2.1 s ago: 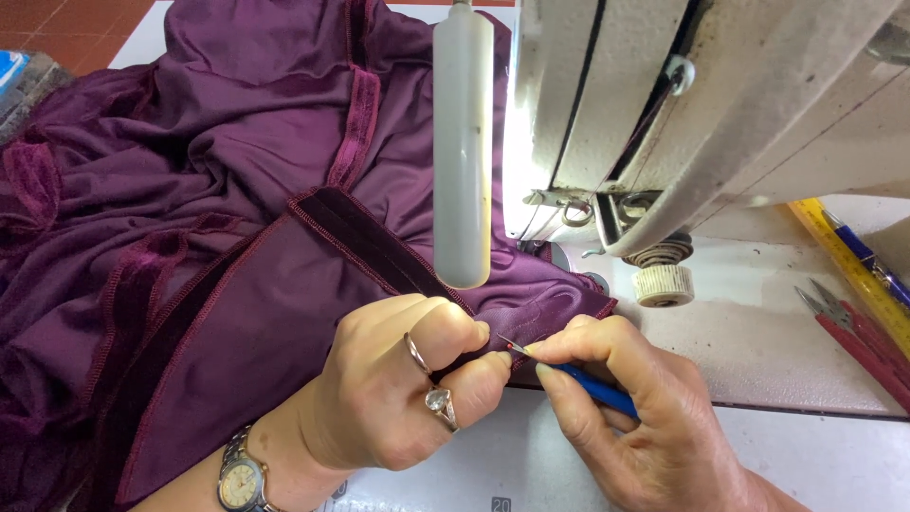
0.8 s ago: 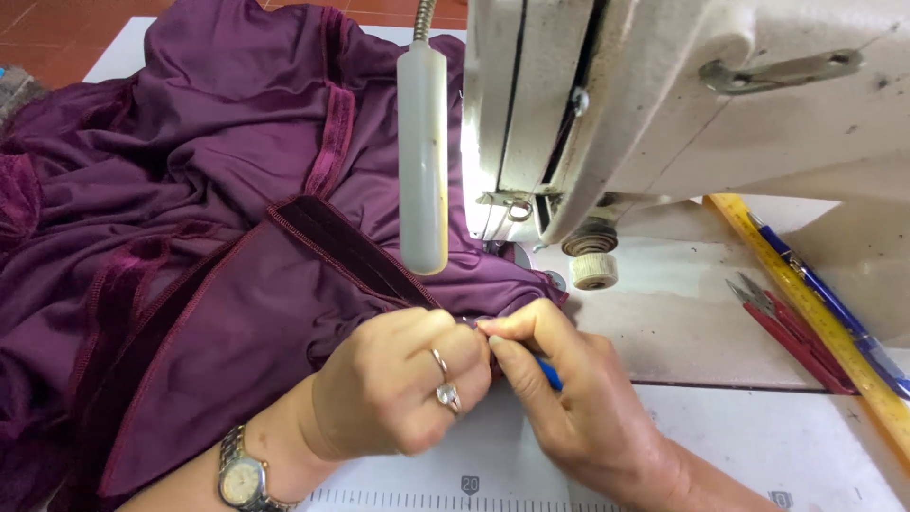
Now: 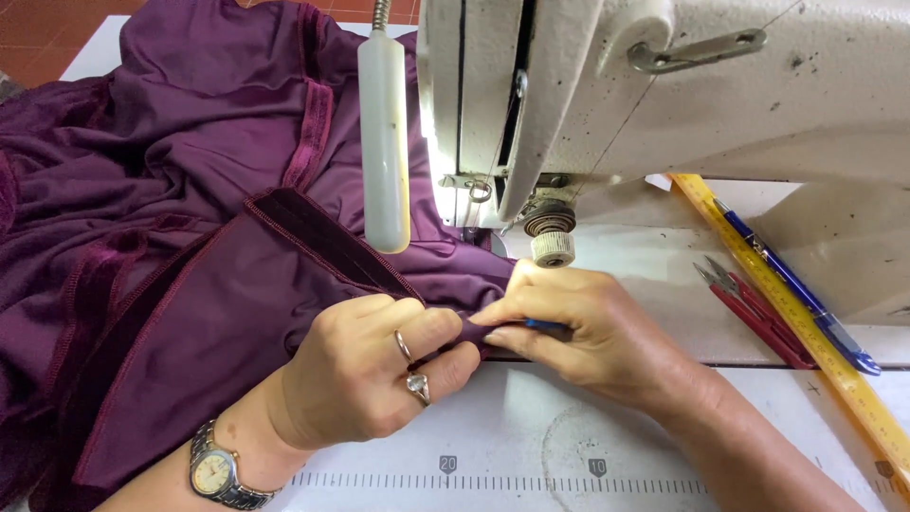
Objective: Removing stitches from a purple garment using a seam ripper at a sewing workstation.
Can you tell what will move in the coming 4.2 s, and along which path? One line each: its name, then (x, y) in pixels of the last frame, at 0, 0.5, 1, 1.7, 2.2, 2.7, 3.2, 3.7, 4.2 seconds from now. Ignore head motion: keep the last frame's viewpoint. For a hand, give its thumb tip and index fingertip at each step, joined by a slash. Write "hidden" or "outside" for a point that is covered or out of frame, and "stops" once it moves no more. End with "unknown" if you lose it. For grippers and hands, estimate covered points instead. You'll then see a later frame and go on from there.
purple garment with velvet trim: (220, 222) (217, 222) (219, 224) (195, 251) (200, 255) (207, 245) (215, 236) stops
blue-handled seam ripper: (540, 324) (581, 307) (519, 372) (635, 308) (611, 297) (624, 272) (534, 307) (538, 322) (590, 329)
left hand: (469, 342)/(454, 344) (428, 312)/(431, 349) (458, 343)/(451, 357) (408, 368)/(409, 348) (422, 334)/(411, 350) (460, 304)/(472, 274) (436, 298)/(445, 255) (430, 292)/(447, 250) (436, 292)/(453, 261)
right hand: (488, 337)/(470, 325) (511, 319)/(524, 323) (519, 373)/(509, 374) (577, 320)/(575, 298) (562, 307)/(554, 282) (605, 300)/(590, 243) (514, 311)/(498, 287) (500, 310)/(496, 306) (531, 301)/(519, 288)

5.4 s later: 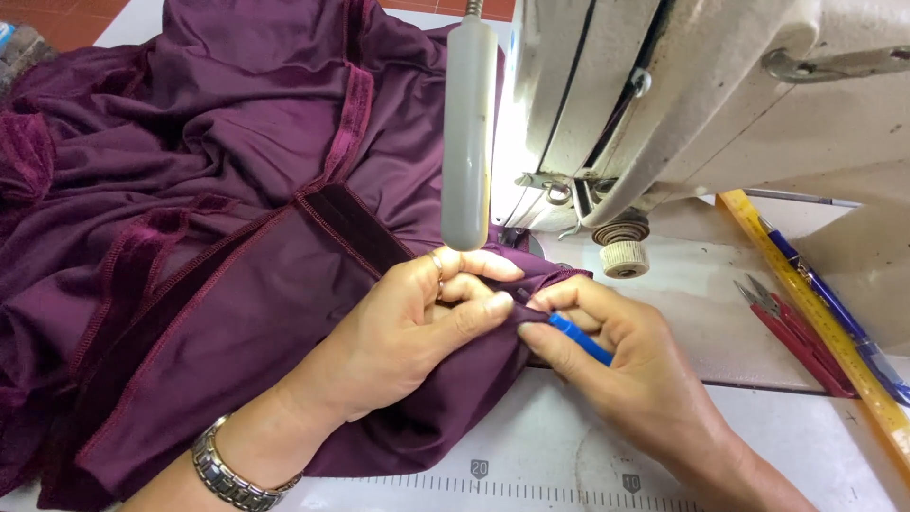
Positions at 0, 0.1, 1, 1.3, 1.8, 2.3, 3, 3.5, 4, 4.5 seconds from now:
blue-handled seam ripper: (572, 331) (576, 328) (588, 357) (566, 358) stops
left hand: (504, 303)/(514, 283) (513, 323)/(512, 296) (488, 298)/(472, 318) (482, 286)/(460, 323) (485, 304)/(457, 327) (485, 301)/(457, 323) (488, 306)/(466, 322) stops
right hand: (526, 333)/(530, 323) (528, 327)/(528, 324) (540, 329)/(516, 322) (526, 337)/(507, 330) stops

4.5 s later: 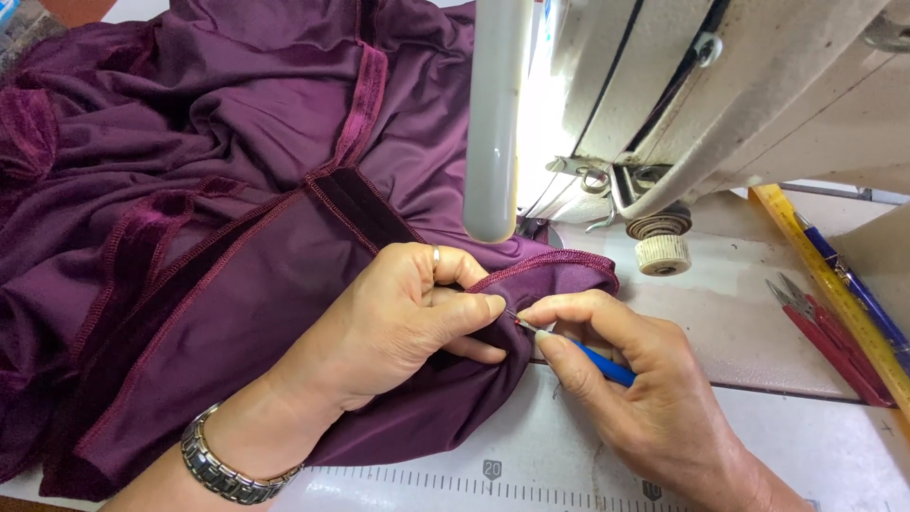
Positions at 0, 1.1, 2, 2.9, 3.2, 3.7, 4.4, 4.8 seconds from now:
blue-handled seam ripper: (590, 358) (587, 354) (614, 324) (631, 331) (620, 334) (625, 352) (605, 355) (635, 330)
left hand: (507, 303)/(490, 315) (506, 304)/(495, 318) (526, 324)/(503, 335) (518, 309)/(504, 337) (516, 310)/(497, 343) (526, 316)/(500, 345) (513, 297)/(499, 341) (512, 296)/(487, 335)
right hand: (543, 345)/(525, 327) (542, 344)/(524, 325) (569, 317)/(577, 324) (558, 333)/(562, 331) (560, 331)/(576, 333) (560, 337)/(559, 326) (537, 345)/(534, 316) (566, 333)/(580, 335)

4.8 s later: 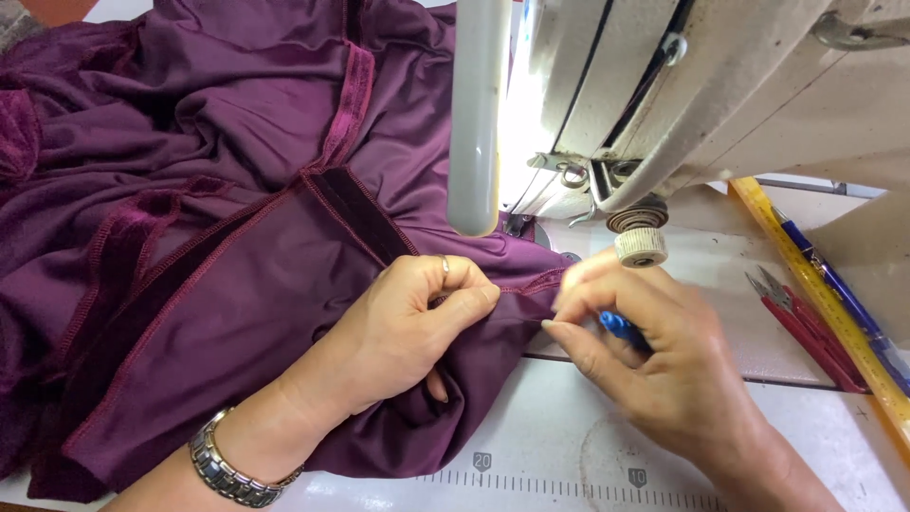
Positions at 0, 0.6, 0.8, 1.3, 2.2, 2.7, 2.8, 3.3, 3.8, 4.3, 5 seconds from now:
purple garment with velvet trim: (263, 199) (248, 207) (240, 215) (233, 219) (263, 223) (268, 222) (267, 223) (266, 220) (265, 207) stops
blue-handled seam ripper: (616, 324) (744, 258) (662, 331) (684, 303) (685, 301) (667, 299) (688, 292) (689, 285) (675, 280) (645, 309) (594, 360)
left hand: (498, 293)/(473, 332) (485, 289)/(445, 322) (503, 321)/(517, 337) (293, 298)/(354, 299) (520, 354)/(511, 332) (545, 434)/(521, 387) (486, 393)/(499, 399) (489, 314)/(493, 352) (476, 279)/(487, 336) (438, 275)/(468, 321) (485, 290)/(498, 322)
right hand: (549, 328)/(564, 330) (709, 261)/(702, 240) (594, 331)/(557, 274) (631, 283)/(628, 274) (640, 305)/(611, 291) (590, 301)/(585, 296) (609, 288)/(599, 281) (606, 274)/(615, 282) (594, 281)/(608, 269) (633, 294)/(555, 306) (556, 336)/(527, 291)

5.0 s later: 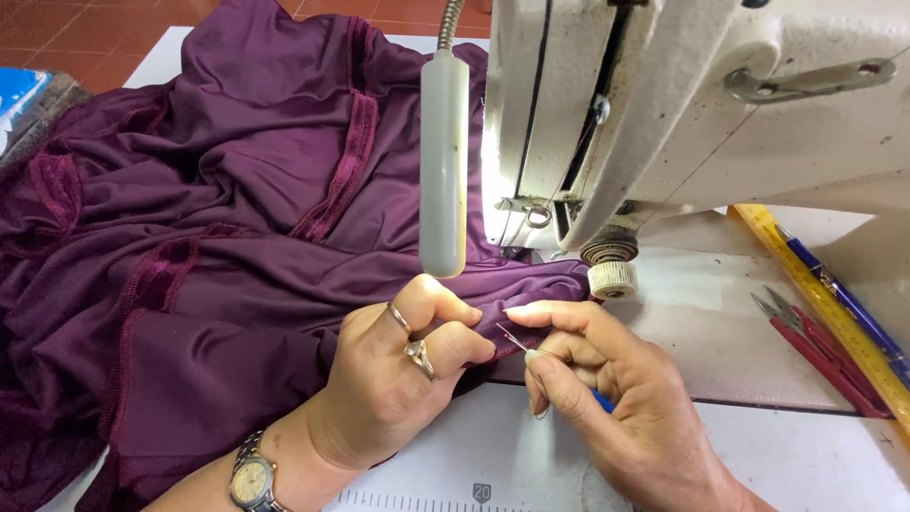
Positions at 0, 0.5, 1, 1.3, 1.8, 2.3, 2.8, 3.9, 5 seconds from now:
blue-handled seam ripper: (576, 384) (577, 388) (577, 388) (576, 388) (575, 390) (573, 389) (569, 387) hidden (602, 348)
left hand: (470, 318)/(482, 348) (475, 323)/(483, 351) (474, 323)/(485, 354) (478, 328)/(485, 357) (476, 330)/(484, 359) (475, 328)/(486, 358) (478, 328)/(486, 361) (465, 318)/(473, 368) (472, 324)/(477, 365)
right hand: (538, 361)/(511, 317) (534, 366)/(514, 320) (531, 364)/(513, 322) (531, 368)/(511, 322) (529, 369)/(509, 322) (530, 367)/(509, 323) (526, 366)/(506, 322) (611, 307)/(603, 329) (557, 348)/(566, 357)

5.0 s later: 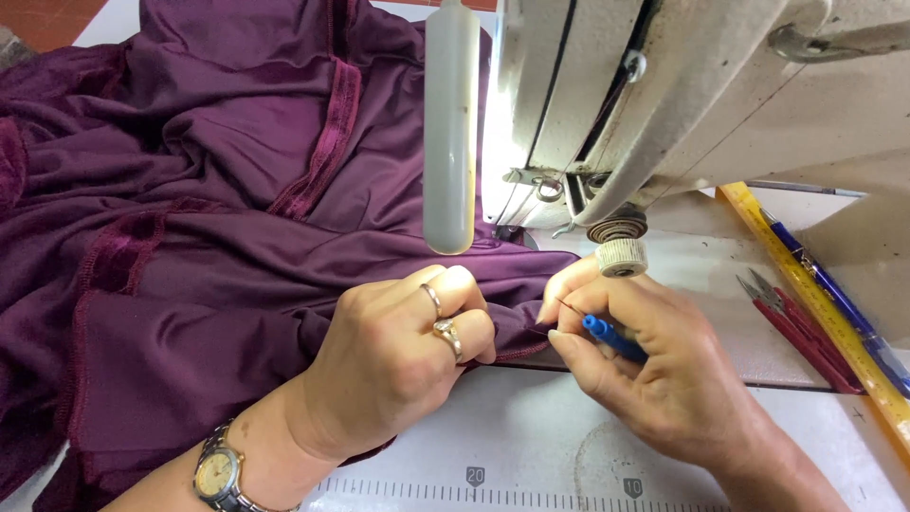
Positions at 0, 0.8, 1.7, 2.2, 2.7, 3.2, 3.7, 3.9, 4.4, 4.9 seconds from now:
purple garment with velvet trim: (253, 219) (242, 224) (241, 225) (238, 222) (243, 219) (245, 220) (246, 219) (247, 219) (247, 223) (244, 238)
blue-handled seam ripper: (603, 331) (666, 302) (613, 322) (576, 368) (575, 370) (572, 370) (569, 371) (568, 370) (600, 337) (617, 322)
left hand: (470, 307)/(475, 350) (482, 318)/(484, 303) (439, 314)/(472, 362) (461, 305)/(469, 343) (474, 314)/(484, 340) (469, 320)/(481, 342) (476, 325)/(481, 341) (477, 327)/(484, 339) (494, 330)/(487, 310) (533, 375)/(541, 376)
right hand: (555, 332)/(565, 341) (612, 313)/(617, 310) (584, 317)/(549, 291) (539, 353)/(511, 305) (534, 355)/(512, 306) (531, 353)/(507, 309) (528, 355)/(505, 308) (525, 353)/(504, 310) (544, 330)/(535, 316) (573, 317)/(565, 311)

